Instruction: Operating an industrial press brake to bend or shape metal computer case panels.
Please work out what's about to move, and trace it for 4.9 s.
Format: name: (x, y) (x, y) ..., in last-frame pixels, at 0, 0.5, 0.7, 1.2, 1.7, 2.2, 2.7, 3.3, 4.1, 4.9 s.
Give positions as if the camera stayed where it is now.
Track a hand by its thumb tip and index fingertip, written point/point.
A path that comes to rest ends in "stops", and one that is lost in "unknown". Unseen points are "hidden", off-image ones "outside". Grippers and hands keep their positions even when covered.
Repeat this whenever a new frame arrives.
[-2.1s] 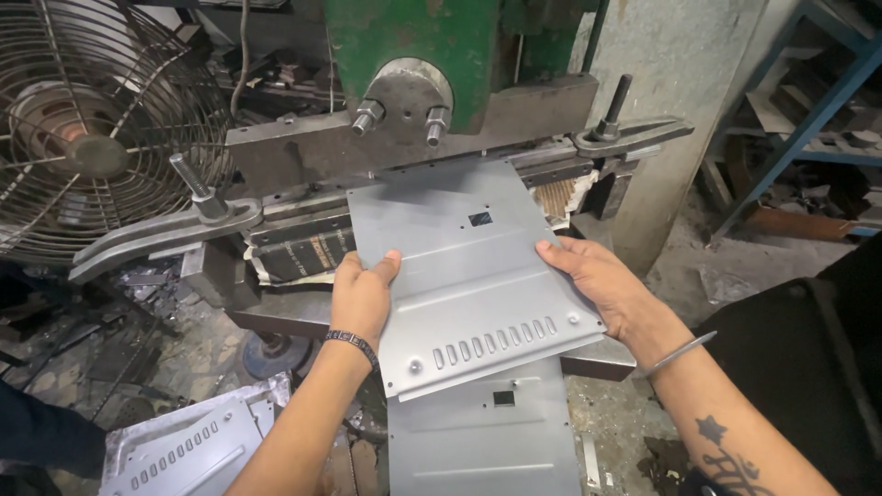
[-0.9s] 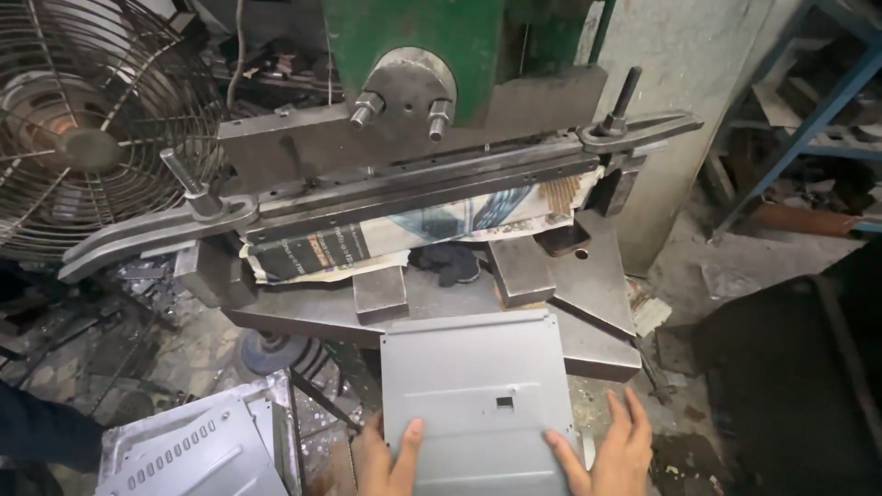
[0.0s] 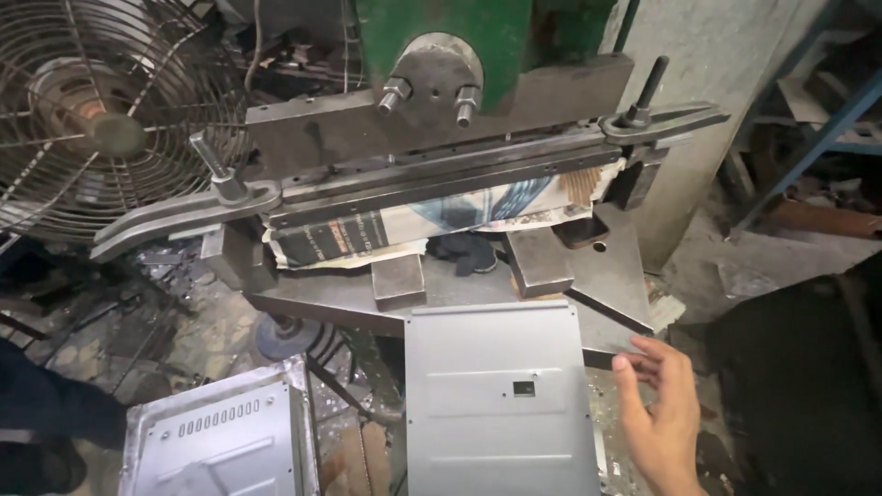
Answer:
grey vented metal panel: (296, 391) (408, 322) (465, 287) (502, 261) (501, 260) (490, 253) (442, 402) (490, 339) (504, 260) (488, 259)
right hand: (618, 364)/(637, 341) (541, 332)/(505, 346) (545, 274)/(523, 289) (576, 238)/(562, 250) (576, 238)/(561, 250) (572, 259)/(563, 251) (625, 283)/(581, 285) (543, 332)/(532, 332) (576, 231)/(552, 238) (555, 237)/(549, 243)

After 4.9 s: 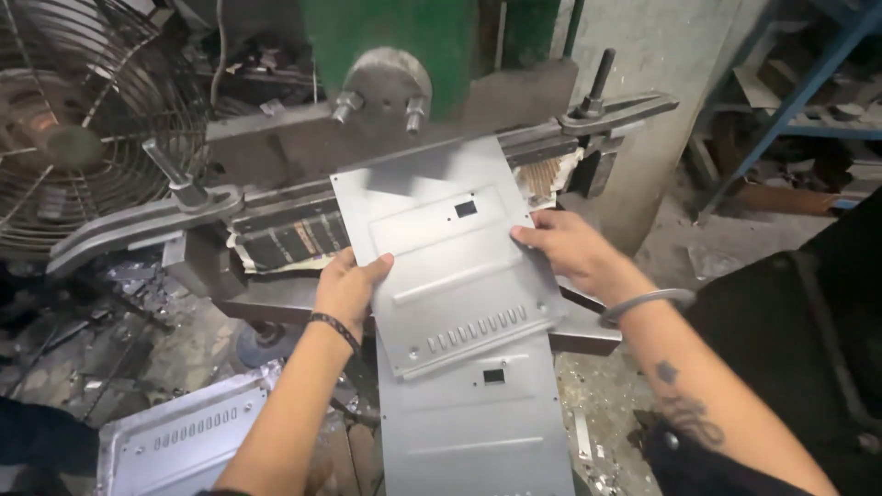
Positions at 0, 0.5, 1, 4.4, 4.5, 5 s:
grey vented metal panel: (445, 255) (472, 399) (468, 401) (457, 440) stops
grey vented metal panel: (186, 444) (186, 444) (186, 444) hidden (326, 345) (428, 262)
left hand: (386, 259)/(382, 248) (415, 387)/(352, 367) (400, 389)/(387, 388) unknown
right hand: (513, 231)/(509, 238) (520, 396)/(588, 352) (506, 365)/(537, 362) (531, 323)/(498, 334) (509, 288)/(470, 308) (517, 217)/(515, 227)

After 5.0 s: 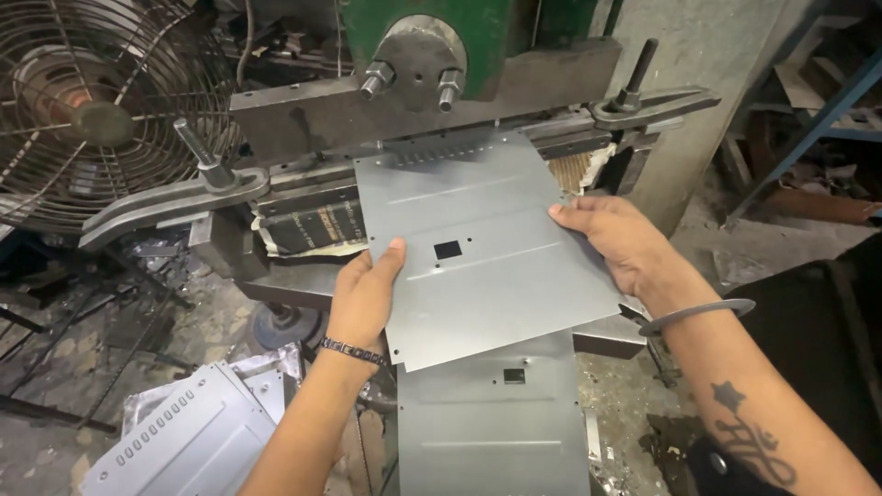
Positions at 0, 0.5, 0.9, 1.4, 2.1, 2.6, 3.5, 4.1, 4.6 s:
grey vented metal panel: (480, 245) (480, 247) (480, 250) (464, 269) (441, 337) (482, 248) (488, 251) (474, 267) (490, 402)
left hand: (395, 242)/(415, 248) (398, 244)/(416, 249) (400, 248)/(417, 251) (373, 250)/(389, 268) (465, 278)/(443, 219) (400, 223)/(397, 227) (405, 224)/(403, 221) (410, 267)/(390, 242) (420, 371)/(408, 373)
right hand: (551, 209)/(548, 219) (552, 210)/(553, 217) (552, 214)/(551, 221) (559, 266)/(538, 269) (518, 293)/(500, 299) (575, 225)/(563, 234) (578, 226)/(566, 236) (555, 281)/(565, 276) (570, 361)/(596, 364)

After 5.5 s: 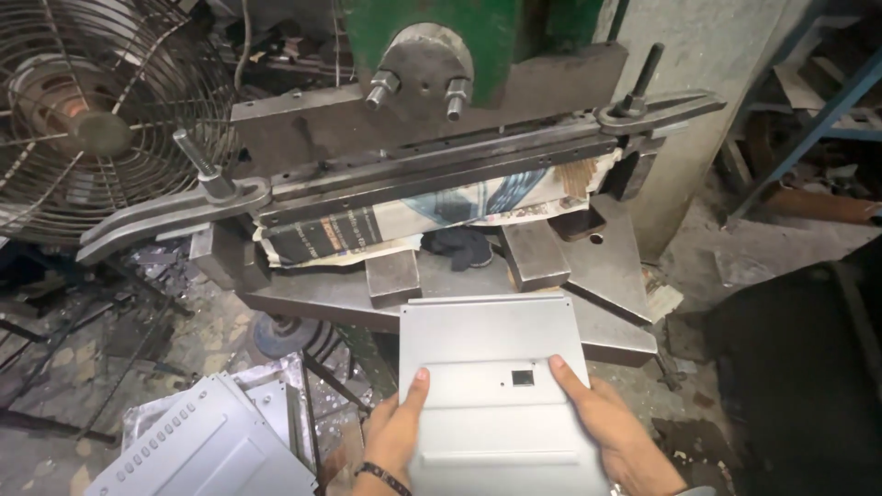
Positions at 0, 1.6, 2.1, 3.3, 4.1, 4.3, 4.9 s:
grey vented metal panel: (499, 406) (507, 439) stops
grey vented metal panel: (204, 449) hidden (487, 252) (485, 291) (488, 300) (495, 257) (515, 252)
right hand: (555, 360)/(545, 379) (533, 323)/(497, 340) (559, 219)/(544, 239) (579, 250)/(559, 275) (552, 277)/(534, 285) (570, 234)/(548, 250) (571, 226)/(549, 243)

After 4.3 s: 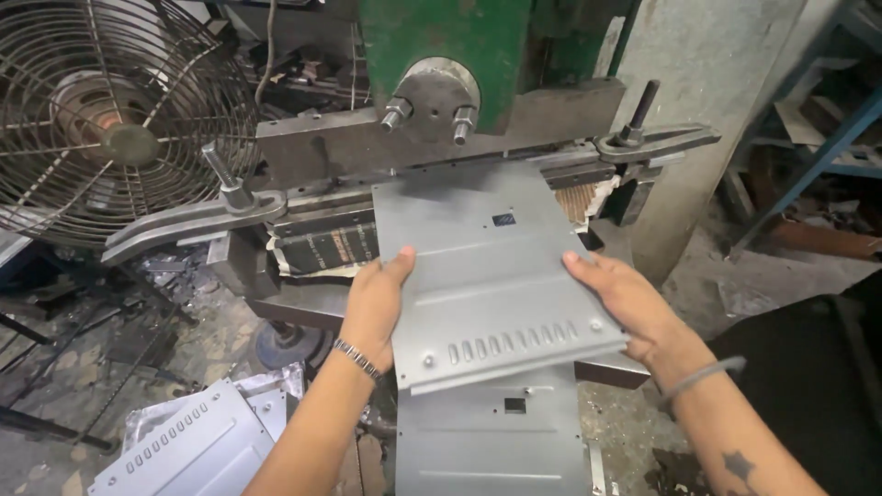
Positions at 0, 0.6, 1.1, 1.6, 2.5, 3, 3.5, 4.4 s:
grey vented metal panel: (492, 273) (512, 269) (515, 268) (489, 301) (505, 425) stops
grey vented metal panel: (190, 449) (190, 449) (190, 449) (190, 449) (190, 449) hidden hidden (493, 273)
left hand: (410, 251)/(420, 257) (416, 249)/(427, 254) (416, 249)/(427, 250) (412, 289)/(409, 274) (318, 370)/(291, 364) unknown
right hand: (570, 257)/(549, 272) (572, 250)/(550, 264) (570, 249)/(549, 262) (554, 282)/(543, 282) (597, 399)/(612, 378) (597, 389)/(605, 370) (535, 352)/(496, 354) (560, 240)/(555, 257)

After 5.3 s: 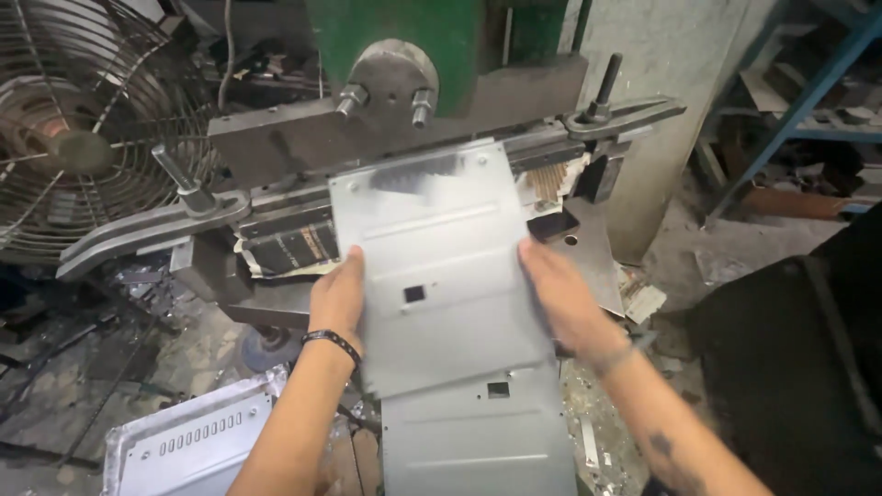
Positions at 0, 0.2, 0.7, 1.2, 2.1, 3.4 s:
grey vented metal panel: (441, 269) (439, 318) (389, 356) (456, 261) (459, 262) (464, 405)
left hand: (358, 254)/(364, 265) (326, 221)/(339, 263) (474, 285)/(442, 276) (376, 241)/(382, 242) (376, 240)/(385, 238) (401, 401)/(383, 392)
right hand: (525, 242)/(502, 253) (574, 265)/(503, 289) (464, 327)/(447, 330) (541, 233)/(524, 248) (540, 234)/(522, 249) (514, 399)/(559, 356)

